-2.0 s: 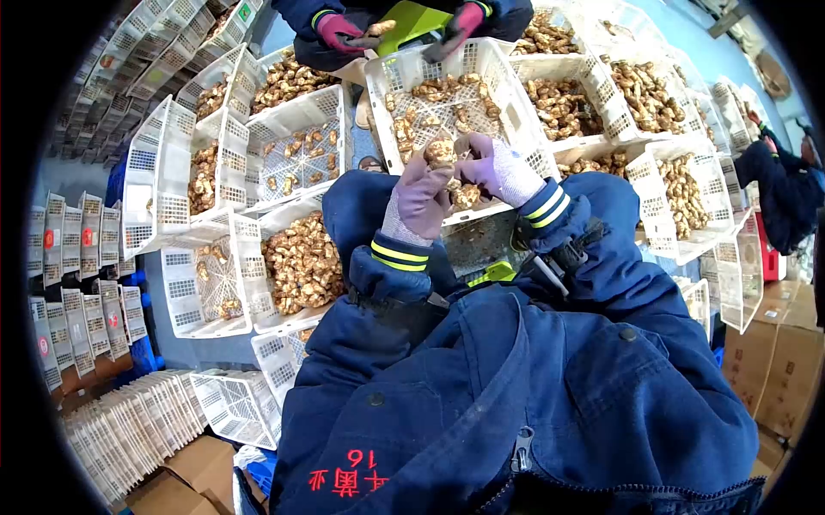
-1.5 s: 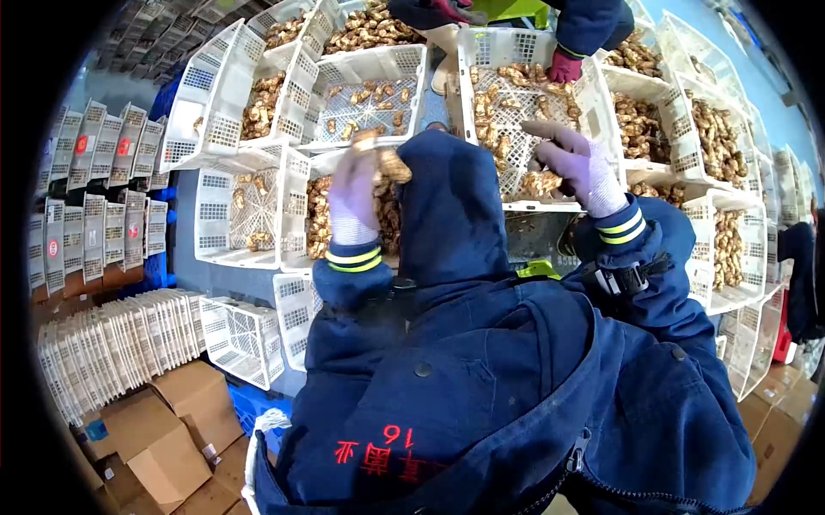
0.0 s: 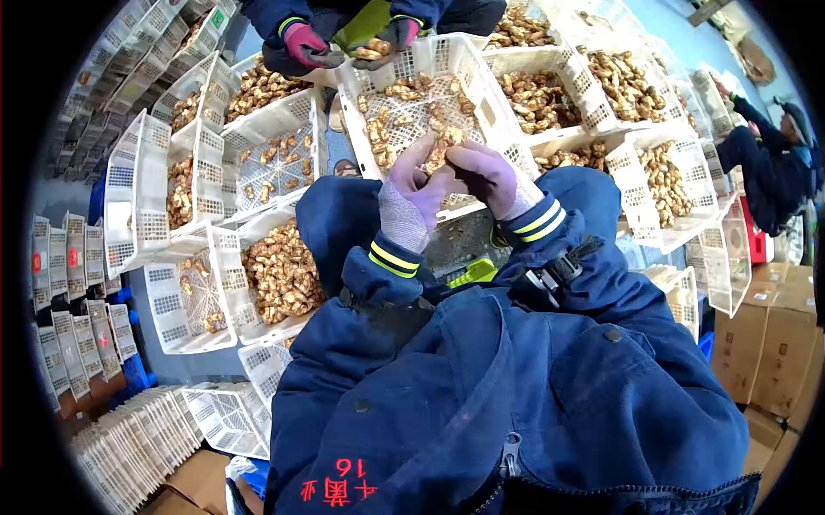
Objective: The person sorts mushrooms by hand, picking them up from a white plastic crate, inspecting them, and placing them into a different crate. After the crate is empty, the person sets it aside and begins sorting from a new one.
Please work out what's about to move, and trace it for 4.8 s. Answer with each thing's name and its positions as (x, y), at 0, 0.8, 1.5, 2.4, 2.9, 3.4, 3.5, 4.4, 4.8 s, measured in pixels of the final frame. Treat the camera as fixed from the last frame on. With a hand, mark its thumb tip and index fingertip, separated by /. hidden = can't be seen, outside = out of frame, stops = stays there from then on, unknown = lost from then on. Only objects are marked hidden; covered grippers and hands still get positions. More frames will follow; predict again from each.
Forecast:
slender brown mushroom: hidden hidden (391, 144) (404, 158) (414, 173) (311, 137) (307, 137) (316, 134) (401, 158)
long pale-stemmed mushroom: hidden hidden hidden hidden (434, 151) (342, 141) (338, 143) (344, 144) (430, 107)
left hand: (448, 174)/(429, 143) (445, 147)/(446, 141) (434, 154)/(438, 150) (421, 159)/(416, 155) (415, 135)/(420, 149) (331, 127)/(334, 119) (323, 129)/(328, 118) (345, 138)/(338, 119) (410, 158)/(404, 119)
right hand: (457, 176)/(448, 168) (542, 115)/(530, 108) (476, 159)/(477, 154) (476, 188)/(476, 187) (446, 137)/(433, 139) (416, 181)/(406, 176) (404, 190)/(409, 181) (408, 188)/(394, 187) (443, 110)/(422, 96)

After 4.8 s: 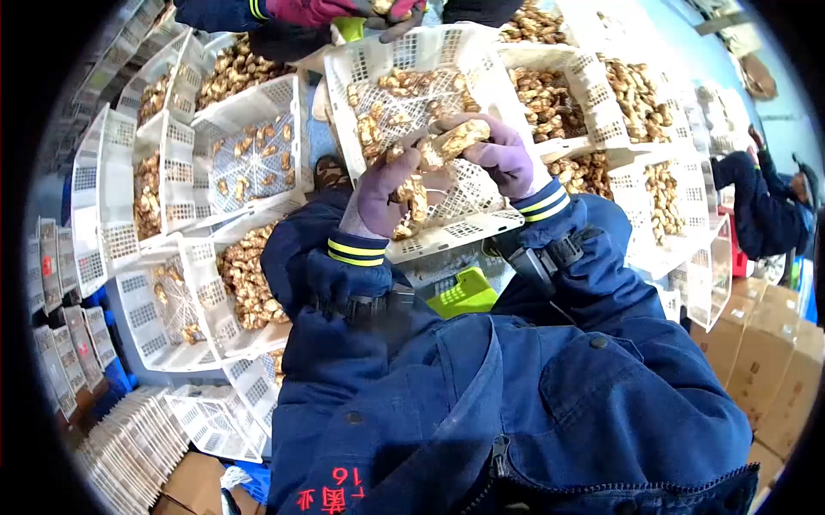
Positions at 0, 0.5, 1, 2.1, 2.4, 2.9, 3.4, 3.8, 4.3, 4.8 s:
slender brown mushroom: (414, 200) (442, 229) (421, 200) (438, 192) (445, 194) (451, 196) (419, 210) hidden hidden hidden
long pale-stemmed mushroom: (456, 139) (486, 197) (504, 170) (517, 192) (535, 185) hidden hidden hidden hidden hidden
left hand: (423, 196)/(420, 149) (459, 195)/(469, 188) (398, 160)/(436, 164) (430, 190)/(435, 147) (441, 198)/(442, 150) (445, 192)/(449, 158) (410, 195)/(424, 184) (200, 95)/(217, 90) unknown
right hand: (476, 152)/(447, 123) (496, 216)/(495, 188) (514, 183)/(509, 190) (531, 177)/(505, 166) (544, 167)/(518, 167) (534, 162)/(521, 135) (477, 218)/(472, 215) (475, 221)/(467, 215) (463, 219)/(455, 212) (465, 221)/(458, 216)

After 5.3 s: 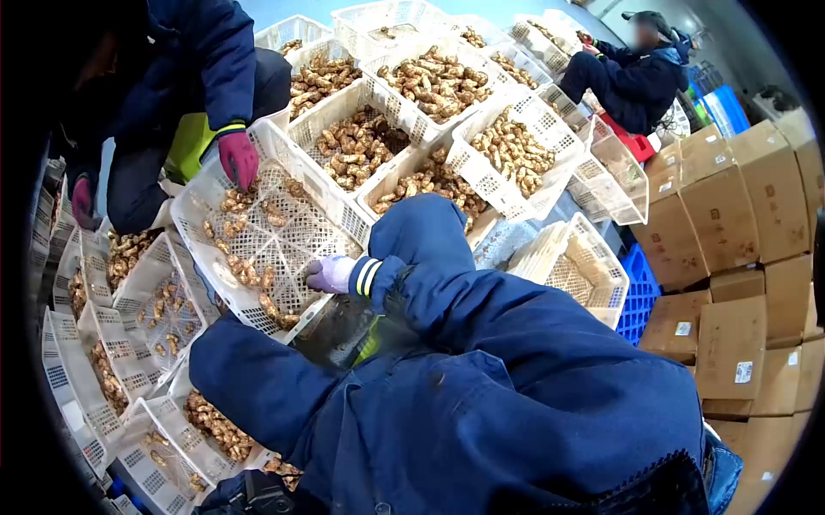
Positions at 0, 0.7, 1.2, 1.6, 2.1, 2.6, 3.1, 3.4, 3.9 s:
stubby tan mushroom: hidden hidden hidden hidden hidden (277, 267) (205, 281) (188, 290) (199, 294)
right hand: (314, 288)/(311, 285) (317, 289)/(309, 284) (309, 285)/(306, 285) (311, 289)/(309, 286) (270, 271)/(263, 263) (282, 267)/(283, 260) (230, 251)/(230, 249) (256, 304)/(256, 293) (275, 306)/(274, 301)

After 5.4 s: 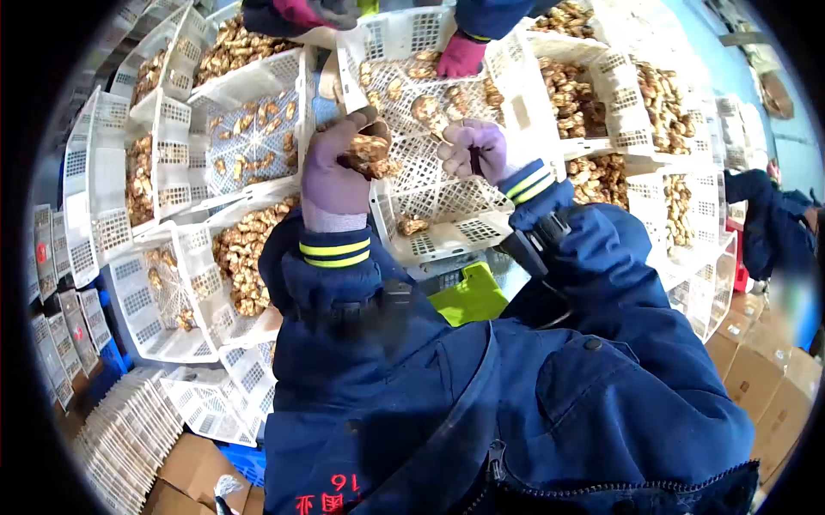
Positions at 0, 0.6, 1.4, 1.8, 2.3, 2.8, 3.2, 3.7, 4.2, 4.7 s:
stubby tan mushroom: (375, 166) (467, 242) (461, 234) (463, 253) (456, 240) (462, 222) (486, 214) hidden hidden hidden
pale-stemmed mushroom: (369, 147) (469, 226) (467, 205) (521, 223) (558, 241) hidden hidden hidden hidden hidden
round-capped mushroom: (429, 115) (516, 239) hidden hidden hidden hidden hidden hidden hidden hidden
left hand: (338, 125)/(357, 119) (487, 200)/(485, 177) (441, 176)/(475, 182) (449, 189)/(488, 193) (437, 179)/(474, 185) (419, 173)/(462, 166) (467, 208)/(481, 196) (202, 258)/(255, 181) (372, 130)/(392, 116) (371, 135)/(375, 120)
right hand: (455, 134)/(442, 137) (526, 244)/(517, 261) (630, 216)/(619, 186) (532, 244)/(512, 226) (572, 235)/(545, 214) (622, 211)/(634, 183) (498, 232)/(484, 214) (483, 196)/(478, 183) (400, 161)/(397, 148) (426, 127)/(411, 107)

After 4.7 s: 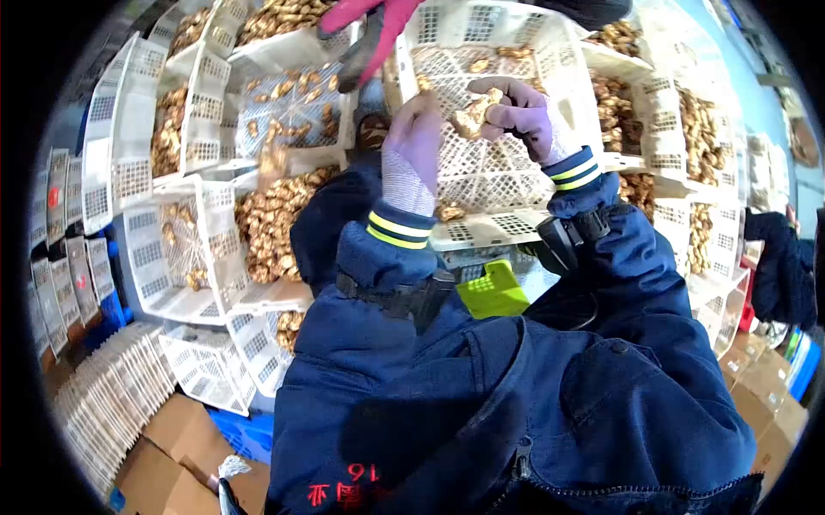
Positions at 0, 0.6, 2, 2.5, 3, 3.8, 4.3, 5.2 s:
thick tan mushroom: (474, 113) (517, 116) hidden hidden hidden hidden hidden hidden
long brown mushroom: (450, 212) (450, 212) (466, 151) (413, 91) (436, 94) (513, 240) (504, 249) (549, 244)
thick white-stemmed mushroom: hidden hidden hidden (427, 85) (449, 92) (544, 226) (536, 246) (565, 234)
mottled brown mushroom: hidden hidden (507, 87) (493, 97) (509, 101) (621, 226) (622, 237) (580, 283)
left hand: (435, 113)/(439, 100) (504, 130)/(512, 121) (458, 111)/(426, 77) (449, 94)/(430, 71) (473, 101)/(458, 81) (478, 195)/(549, 181) (491, 216)/(550, 205) (558, 259)/(570, 239)
right hand: (492, 115)/(477, 93) (543, 149)/(528, 163) (478, 146)/(466, 139) (495, 109)/(496, 79) (507, 93)/(507, 82) (630, 223)/(611, 188) (616, 249)/(602, 222) (564, 270)/(581, 220)

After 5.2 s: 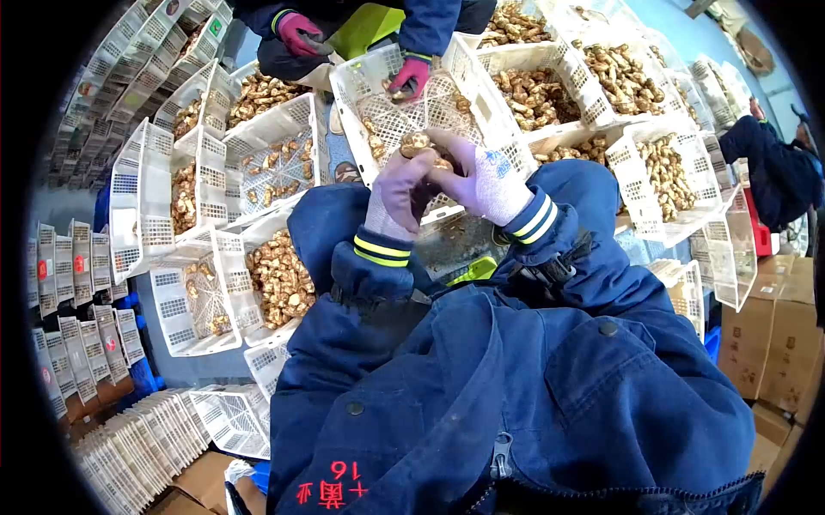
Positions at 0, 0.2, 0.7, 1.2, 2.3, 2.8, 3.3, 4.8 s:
long brown mushroom: (412, 152) (398, 160) (407, 183) hidden hidden hidden hidden hidden
thick white-stemmed mushroom: (420, 140) (390, 142) (401, 157) (304, 140) hidden hidden hidden hidden
plump tan mushroom: hidden hidden (376, 138) (376, 138) (368, 138) (368, 112) (437, 113) (521, 104)
left hand: (422, 157)/(432, 146) (393, 153)/(404, 141) (407, 166)/(411, 164) (305, 148)/(309, 141) (299, 110)/(310, 103) (317, 104)/(327, 98) (415, 132)/(419, 129) (398, 117)/(386, 109)
right hand: (439, 169)/(436, 132) (465, 141)/(455, 117) (455, 160)/(445, 147) (457, 162)/(450, 156) (381, 150)/(374, 133) (381, 111)/(378, 118) (461, 108)/(442, 106) (521, 107)/(498, 103)

